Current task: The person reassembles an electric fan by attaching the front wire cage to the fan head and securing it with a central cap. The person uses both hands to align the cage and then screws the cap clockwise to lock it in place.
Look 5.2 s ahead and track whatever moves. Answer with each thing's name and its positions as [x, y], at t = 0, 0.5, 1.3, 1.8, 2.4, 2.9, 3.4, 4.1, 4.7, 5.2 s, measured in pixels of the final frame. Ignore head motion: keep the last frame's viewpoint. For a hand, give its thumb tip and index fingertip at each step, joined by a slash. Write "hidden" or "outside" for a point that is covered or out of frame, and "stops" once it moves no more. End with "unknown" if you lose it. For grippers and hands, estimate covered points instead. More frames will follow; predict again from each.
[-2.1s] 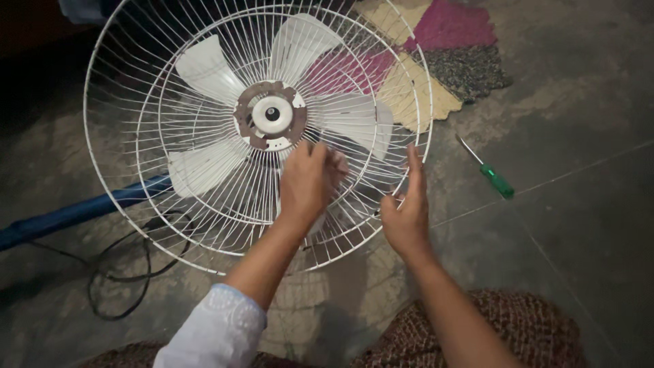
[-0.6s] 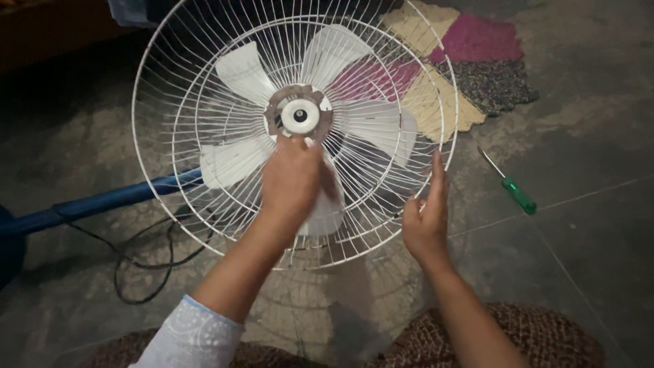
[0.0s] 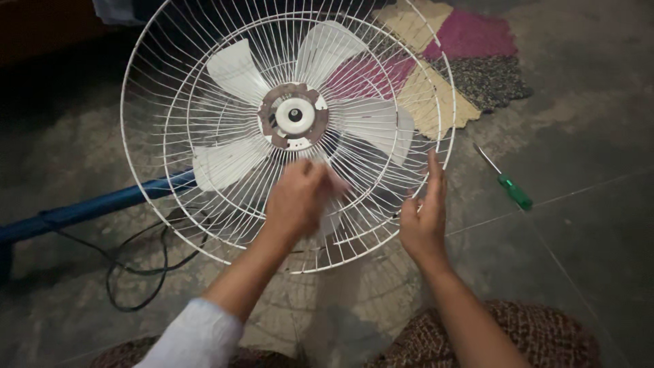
white wire front fan cage: [292, 117] [293, 121] [294, 117] [294, 118] [296, 111] [290, 109] [298, 116] [299, 121] [299, 121] [323, 111]
small pink cloth: [331, 184] [333, 146] [354, 158] [348, 107] [408, 152] [408, 161] [425, 185] [328, 188] [323, 236] [291, 167]
left hand: [331, 194]/[323, 179] [335, 157]/[330, 154] [346, 156]/[347, 138] [351, 126]/[342, 105] [391, 169]/[403, 141] [397, 148]/[394, 141] [423, 204]/[430, 192] [316, 164]/[318, 149] [238, 184]/[220, 164] [199, 197]/[190, 177]
right hand: [413, 199]/[435, 153] [414, 201]/[432, 154] [415, 202]/[432, 155] [418, 203]/[435, 155] [409, 200]/[437, 159] [426, 176]/[425, 160] [446, 184]/[437, 162] [394, 184]/[437, 145] [342, 232]/[337, 198] [285, 161]/[290, 146]

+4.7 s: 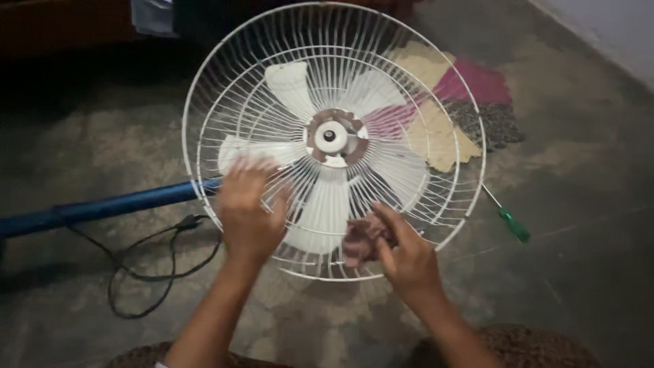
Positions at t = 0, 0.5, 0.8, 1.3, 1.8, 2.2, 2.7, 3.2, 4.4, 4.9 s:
white wire front fan cage: [336, 138] [349, 131] [350, 135] [349, 134] [348, 134] [349, 133] [350, 133] [355, 137] [349, 133] [344, 132]
small pink cloth: [362, 240] [330, 176] [294, 208] [299, 172] [291, 187] [268, 201] [286, 181] [288, 161] [264, 207] [256, 235]
left hand: [289, 186]/[277, 165] [228, 199]/[219, 180] [228, 194]/[224, 180] [229, 193]/[227, 180] [229, 195]/[228, 183] [229, 195]/[228, 183] [229, 193]/[228, 181] [231, 192]/[231, 182] [212, 192]/[236, 180] [208, 194]/[231, 180]
right hand: [378, 238]/[378, 206] [324, 170]/[332, 157] [286, 206]/[296, 203] [296, 171]/[296, 163] [290, 184]/[289, 172] [273, 210]/[264, 197] [287, 182]/[290, 172] [279, 157]/[288, 151] [262, 202]/[275, 197] [249, 231]/[251, 230]

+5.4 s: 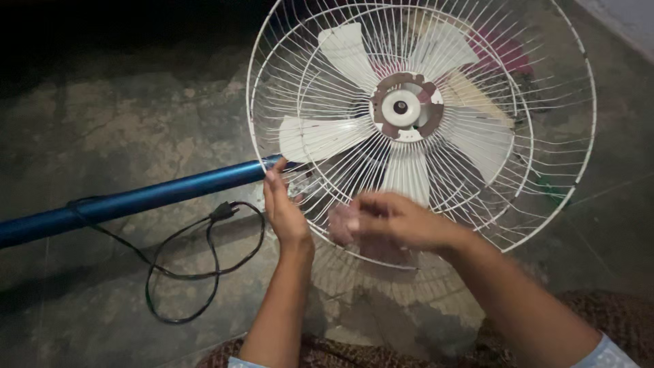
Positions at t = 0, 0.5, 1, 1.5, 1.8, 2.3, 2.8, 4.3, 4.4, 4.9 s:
white wire front fan cage: [407, 107] [414, 113] [405, 109] [425, 111] [417, 114] [416, 118] [414, 117] [407, 121] stops
small pink cloth: [353, 227] [292, 163] [333, 174] [389, 158] [391, 98] [338, 168] [354, 66] [298, 78] [292, 85] [322, 172]
left hand: [269, 175]/[282, 160] [276, 168]/[259, 145] [271, 166]/[264, 147] [296, 163]/[294, 145] [287, 162]/[275, 155] [279, 162]/[274, 150] [276, 168]/[272, 156] [267, 158]/[261, 139] [271, 161]/[258, 141] [269, 162]/[256, 141]
right hand: [354, 222]/[356, 227] [285, 158]/[287, 153] [342, 160]/[345, 165] [403, 141]/[404, 122] [401, 96]/[394, 83] [365, 192]/[326, 169] [358, 94]/[336, 58] [308, 106]/[284, 72] [299, 137]/[277, 94] [364, 213]/[321, 193]

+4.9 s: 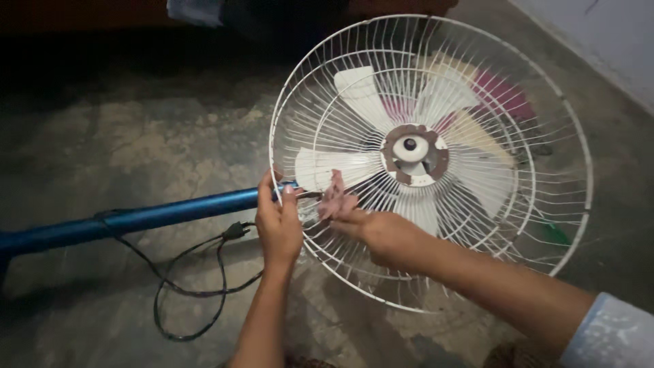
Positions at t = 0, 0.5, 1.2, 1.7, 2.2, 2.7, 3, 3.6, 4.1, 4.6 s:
white wire front fan cage: [415, 155] [422, 160] [422, 160] [401, 169] [383, 155] [387, 150] [390, 149] [398, 145] stops
small pink cloth: [336, 200] [434, 204] [472, 166] [454, 166] [490, 165] [477, 105] [516, 168] [493, 140] [497, 97] [518, 185]
left hand: [288, 189]/[277, 169] [395, 227]/[382, 173] [475, 164]/[479, 130] [447, 156]/[453, 140] [485, 177]/[496, 165] [480, 111]/[484, 100] [511, 184]/[530, 169] [496, 156]/[510, 144] [502, 103]/[507, 100] [521, 204]/[539, 180]
right hand: [375, 241]/[335, 219] [441, 241]/[429, 192] [641, 152]/[628, 119] [532, 169]/[555, 139] [517, 169]/[517, 150] [521, 167]/[523, 146] [524, 165]/[522, 148] [546, 153]/[519, 148] [538, 156]/[519, 148] [539, 156]/[520, 148]

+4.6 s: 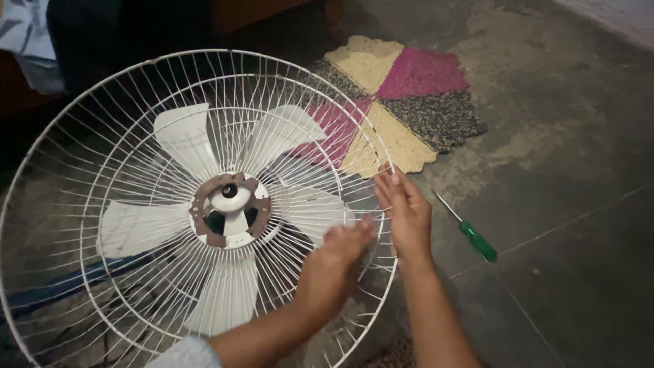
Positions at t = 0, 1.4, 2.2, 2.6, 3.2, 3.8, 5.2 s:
white wire front fan cage: [231, 211] [228, 208] [154, 268] [170, 249] [204, 221] [190, 190] [159, 210]
small pink cloth: [350, 233] [378, 192] [154, 249] [192, 233] [185, 218] [143, 159] [176, 208]
left hand: [359, 255]/[373, 223] [386, 221]/[398, 195] [128, 243]/[158, 217] [24, 258]/[30, 229] [53, 236]/[85, 230] [66, 233]/[100, 227] [45, 231]/[68, 220]
right hand: [396, 178]/[387, 166] [411, 170]/[388, 161] [162, 267]/[142, 224] [206, 244]/[189, 215] [203, 231]/[179, 201] [148, 162]/[137, 138] [181, 214]/[169, 203]

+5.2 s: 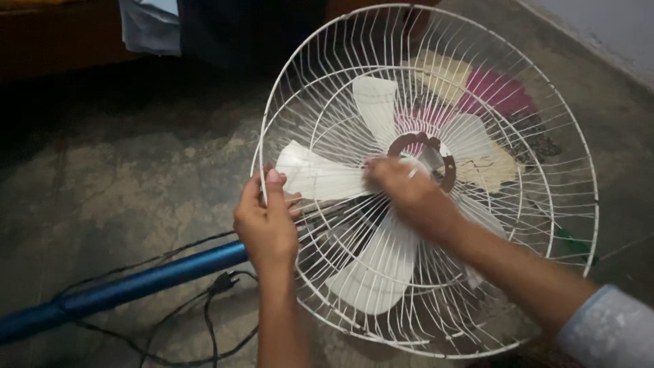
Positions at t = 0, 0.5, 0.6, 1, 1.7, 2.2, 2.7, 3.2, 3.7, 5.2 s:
small pink cloth: [376, 174] [385, 157] [407, 129] [360, 210] [333, 214] [316, 137] [307, 228] [291, 217] [339, 230] [347, 209]
left hand: [273, 173]/[272, 168] [276, 173]/[275, 168] [276, 173]/[276, 171] [269, 172]/[269, 168] [269, 175]/[271, 169] [268, 173]/[280, 172] [262, 175]/[275, 172] [251, 172]/[259, 155] [264, 188]/[258, 167] [250, 179]/[274, 184]
right hand: [380, 180]/[369, 168] [382, 167]/[378, 165] [401, 136]/[395, 134] [357, 222]/[356, 209] [344, 229]/[330, 211] [323, 149]/[308, 135] [313, 235]/[298, 225] [292, 226]/[282, 203] [347, 233]/[333, 217] [351, 225]/[335, 204]

